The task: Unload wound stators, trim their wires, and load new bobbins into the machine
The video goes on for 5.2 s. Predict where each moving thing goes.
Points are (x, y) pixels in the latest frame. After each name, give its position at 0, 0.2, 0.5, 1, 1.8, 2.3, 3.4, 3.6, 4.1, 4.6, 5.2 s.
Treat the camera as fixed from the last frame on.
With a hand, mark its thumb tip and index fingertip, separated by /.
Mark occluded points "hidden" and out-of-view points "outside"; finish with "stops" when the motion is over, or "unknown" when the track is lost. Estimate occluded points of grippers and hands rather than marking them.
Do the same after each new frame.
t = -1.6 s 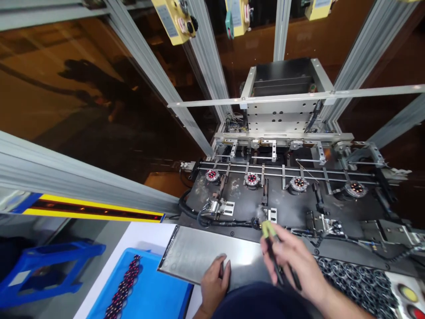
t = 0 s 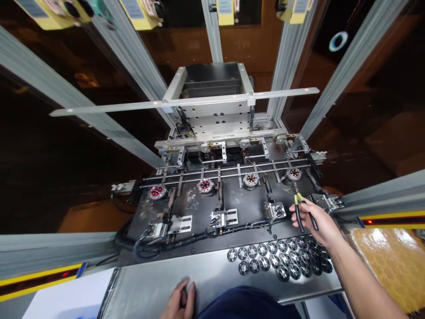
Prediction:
green and black wire cutters: (301, 206) (300, 201) (300, 199) (251, 298) (206, 269) stops
red wound stator: (156, 191) (156, 191) (156, 191) (156, 191) (156, 191) (156, 191) (161, 187) (146, 188) (163, 282) (169, 278) (169, 278)
red wound stator: (206, 185) (206, 185) (206, 185) (206, 185) (206, 185) (206, 185) (206, 181) (202, 182) (176, 289) (175, 281) (175, 281)
left hand: (191, 287)/(187, 281) (192, 288)/(187, 282) (192, 288)/(186, 282) (193, 289)/(191, 283) (176, 295)/(182, 283) (150, 194)/(149, 183) (160, 186)/(161, 178) (147, 192)/(148, 184) (163, 291)/(161, 285) (194, 229)/(197, 213) (252, 184)/(255, 176)
right hand: (299, 204)/(295, 201) (299, 199)/(295, 197) (299, 195)/(295, 194) outside/(241, 299) (215, 283)/(209, 271) (208, 187)/(203, 182) (201, 187)/(199, 182) (195, 191)/(199, 191) (166, 312)/(166, 302) (285, 185)/(278, 182) (295, 177)/(292, 171)

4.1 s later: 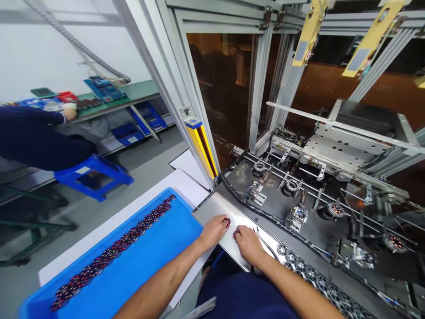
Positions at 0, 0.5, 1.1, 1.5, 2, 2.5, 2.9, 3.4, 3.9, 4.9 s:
copper wound stator: (335, 209) (335, 209) (335, 209) (342, 209) (402, 254) (377, 261) (383, 271) (244, 233) (219, 230) (222, 230)
copper wound stator: (394, 242) (394, 242) (394, 242) (396, 244) (394, 244) (389, 243) (394, 243) (372, 245) (233, 240) (236, 240)
left hand: (233, 227)/(232, 223) (293, 208)/(297, 200) (335, 215)/(340, 210) (348, 215)/(351, 210) (386, 259)/(411, 256) (373, 276)/(388, 244) (380, 282)/(410, 265) (248, 239)/(244, 220) (223, 234)/(221, 226) (268, 264)/(269, 251)
right hand: (231, 240)/(232, 235) (385, 243)/(374, 234) (388, 247)/(387, 239) (388, 247)/(386, 239) (387, 245)/(385, 241) (386, 245)/(385, 240) (388, 244)/(387, 240) (374, 259)/(369, 254) (229, 248)/(229, 242) (283, 278)/(279, 268)

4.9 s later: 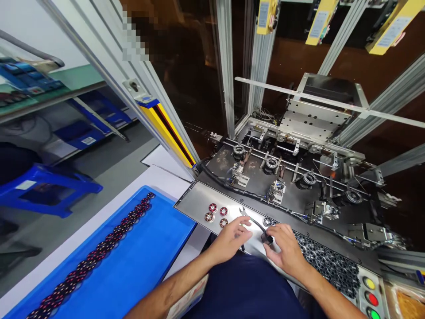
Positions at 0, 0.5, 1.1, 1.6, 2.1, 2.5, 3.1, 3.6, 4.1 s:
black unwound bobbin: (268, 237) (249, 221) (238, 219) (237, 146) (238, 149) stops
black unwound bobbin: hidden hidden hidden hidden hidden hidden (260, 211) (266, 222) (248, 229)
left hand: (252, 233)/(252, 223) (246, 225)/(246, 214) (235, 232)/(243, 212) (197, 202)/(191, 196) (198, 203)/(191, 196) (197, 201)/(192, 195) (209, 211)/(208, 202) (234, 231)/(237, 225) (244, 226)/(250, 212)
right hand: (267, 243)/(263, 235) (254, 230)/(250, 216) (242, 220)/(241, 232) (234, 146)/(233, 143) (235, 151)/(236, 149) (236, 150)/(236, 147) (247, 168)/(241, 158) (263, 228)/(263, 222) (251, 239)/(243, 227)

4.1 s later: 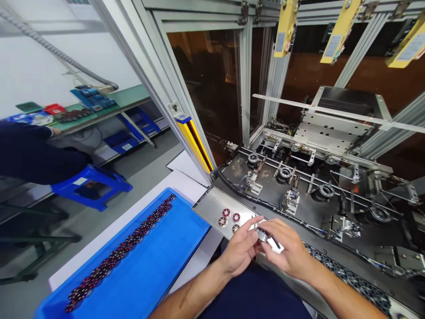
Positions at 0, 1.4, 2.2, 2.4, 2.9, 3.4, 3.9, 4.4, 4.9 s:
black unwound bobbin: (262, 235) (285, 170) (284, 172) stops
black unwound bobbin: hidden (289, 235) (289, 235) (288, 238) (288, 238) (315, 263) (318, 273) (327, 191) (323, 191)
left hand: (257, 231)/(263, 219) (256, 224)/(257, 219) (281, 248)/(285, 240) (284, 252)/(291, 242) (292, 247)/(290, 238) (315, 270)/(302, 255) (312, 272)/(303, 253) (291, 269)/(294, 262) (290, 252)/(292, 244)
right hand: (264, 246)/(257, 232) (283, 174)/(280, 170) (281, 174)/(281, 172) (281, 172)/(281, 170) (304, 235)/(298, 219) (320, 275)/(310, 259) (340, 278)/(328, 291) (328, 190)/(324, 185) (322, 193)/(319, 189)

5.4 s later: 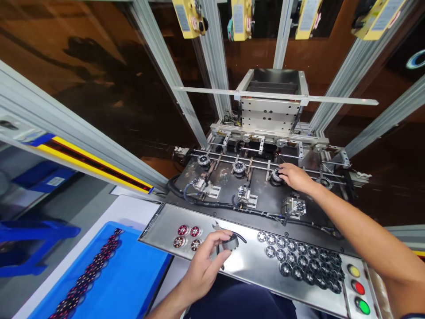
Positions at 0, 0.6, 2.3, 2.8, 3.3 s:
black unwound bobbin: (230, 243) (230, 258) (323, 185) stops
left hand: (225, 251)/(227, 241) (230, 270)/(229, 251) unknown
right hand: (278, 178)/(276, 174) (243, 275)/(229, 239) (319, 183)/(317, 178) (325, 198)/(320, 187) (314, 189)/(297, 177)

